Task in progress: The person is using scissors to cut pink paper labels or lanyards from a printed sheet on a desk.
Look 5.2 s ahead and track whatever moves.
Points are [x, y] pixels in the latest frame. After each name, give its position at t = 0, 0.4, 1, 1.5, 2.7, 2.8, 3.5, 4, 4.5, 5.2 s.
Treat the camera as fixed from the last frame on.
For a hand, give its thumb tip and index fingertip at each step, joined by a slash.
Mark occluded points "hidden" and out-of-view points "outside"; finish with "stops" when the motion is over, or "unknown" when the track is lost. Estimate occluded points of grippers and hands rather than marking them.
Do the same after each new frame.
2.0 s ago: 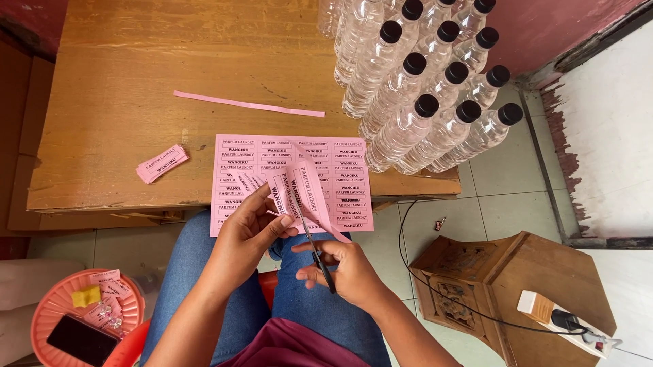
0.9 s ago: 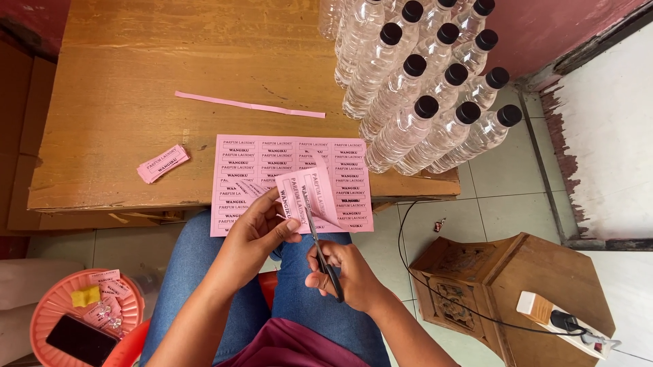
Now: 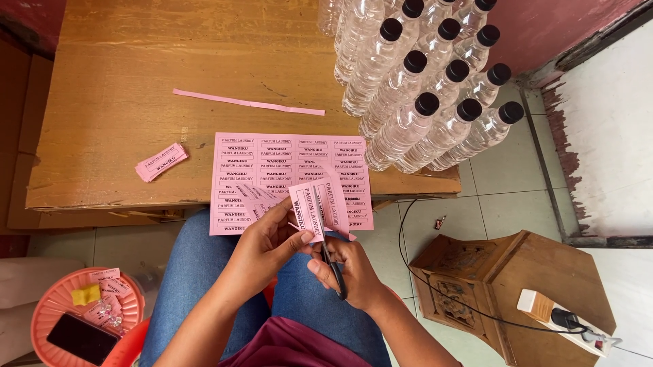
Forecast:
left hand: [310, 235]/[315, 202] [312, 236]/[316, 205] [310, 235]/[316, 206] [309, 234]/[316, 204] [310, 237]/[312, 200] [309, 237]/[312, 199] [309, 236]/[314, 207] [307, 237]/[313, 207] [308, 236]/[315, 210] [318, 247]/[321, 230]

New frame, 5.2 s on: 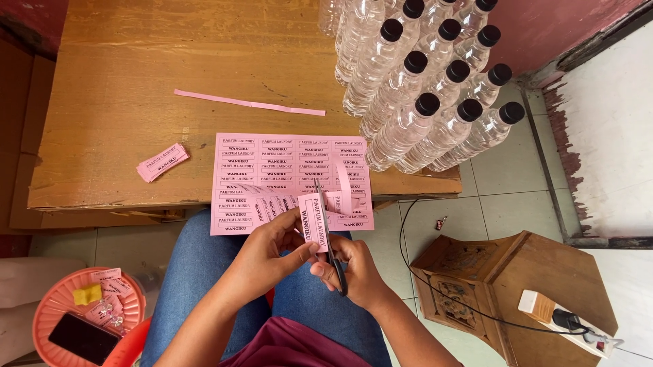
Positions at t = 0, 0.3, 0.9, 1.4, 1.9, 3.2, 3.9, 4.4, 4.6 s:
black-handled scissors: [330, 248] [330, 249] [330, 249] [329, 252] [331, 242] [340, 214] [331, 219] stops
partly cut pink label sheet: [333, 207] [334, 207] [338, 209] [333, 210] [307, 197] [290, 178] stops
small pink label: [313, 222] [314, 223] [315, 223] [312, 225] [290, 196] [159, 157] stops
left hand: [319, 246]/[321, 229] [319, 247]/[320, 236] [320, 247]/[317, 243] [317, 247]/[320, 240] [304, 212]/[304, 206] [174, 155]/[165, 169] [178, 161]/[166, 151] [186, 160]/[181, 148] [257, 190]/[251, 169]
right hand: [309, 264]/[314, 261] [311, 257]/[318, 265] [311, 255]/[319, 268] [309, 258]/[314, 267] [308, 267]/[318, 263] [318, 230]/[322, 225] [310, 237]/[316, 229] [313, 236]/[320, 229] [311, 238]/[319, 234]

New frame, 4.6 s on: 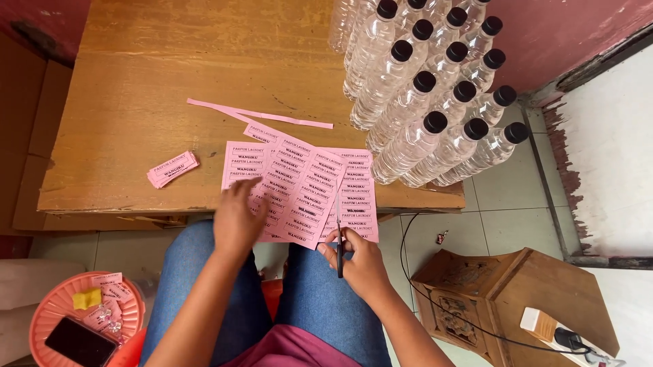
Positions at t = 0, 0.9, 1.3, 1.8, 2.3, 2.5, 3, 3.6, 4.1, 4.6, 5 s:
black-handled scissors: [339, 231] [330, 229] [329, 230] [330, 228] [330, 228] [329, 229] [335, 246] [325, 256] [332, 255] stops
partly cut pink label sheet: [299, 192] [316, 216] [315, 216] [318, 216] [320, 217] [323, 219] [323, 221] [333, 225] [340, 228] [340, 232] [342, 234]
left hand: [265, 200]/[260, 179] [301, 233]/[299, 226] [268, 188]/[264, 166] [274, 184]/[271, 164] [270, 182]/[266, 170] [273, 175]/[263, 171] [265, 188]/[268, 189] [278, 202]/[284, 203] [289, 214]/[283, 224] [296, 224]/[286, 228] [291, 223]/[290, 227]
right hand: [319, 249]/[326, 245] [329, 251]/[338, 229] [327, 253]/[336, 234] [326, 251]/[337, 235] [327, 253]/[338, 236] [327, 254]/[338, 237] [317, 259]/[323, 259] [311, 275]/[315, 277] [323, 275]/[315, 270] [329, 278]/[319, 269] [322, 276]/[330, 276]

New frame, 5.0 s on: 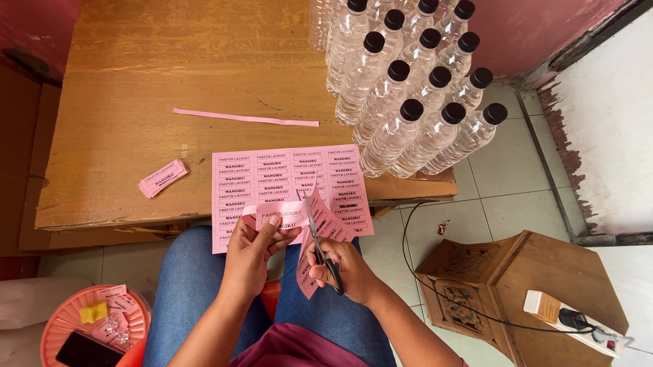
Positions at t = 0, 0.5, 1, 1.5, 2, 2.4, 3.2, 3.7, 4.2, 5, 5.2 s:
left hand: [276, 219]/[275, 224] [262, 215]/[264, 217] [258, 217]/[260, 218] [266, 220]/[264, 220] [264, 217]/[261, 221] [265, 219]/[261, 222] [266, 219]/[262, 222] [265, 223]/[260, 223] [264, 223]/[258, 222] [292, 226]/[295, 210] [279, 215]/[281, 214]

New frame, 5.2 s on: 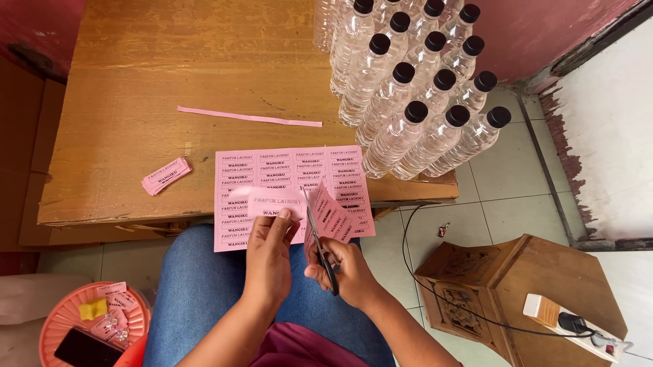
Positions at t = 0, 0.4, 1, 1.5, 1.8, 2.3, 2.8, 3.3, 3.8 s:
left hand: [284, 214]/[285, 212] [279, 208]/[280, 196] [279, 214]/[287, 204] [279, 214]/[279, 214] [285, 217]/[286, 195] [282, 217]/[285, 198] [281, 216]/[268, 179] [284, 217]/[253, 177] [288, 221]/[268, 184]
right hand: [303, 270]/[316, 269] [300, 278]/[313, 272] [298, 282]/[310, 275] [296, 282]/[311, 278] [296, 281]/[312, 276] [297, 280]/[313, 276] stops

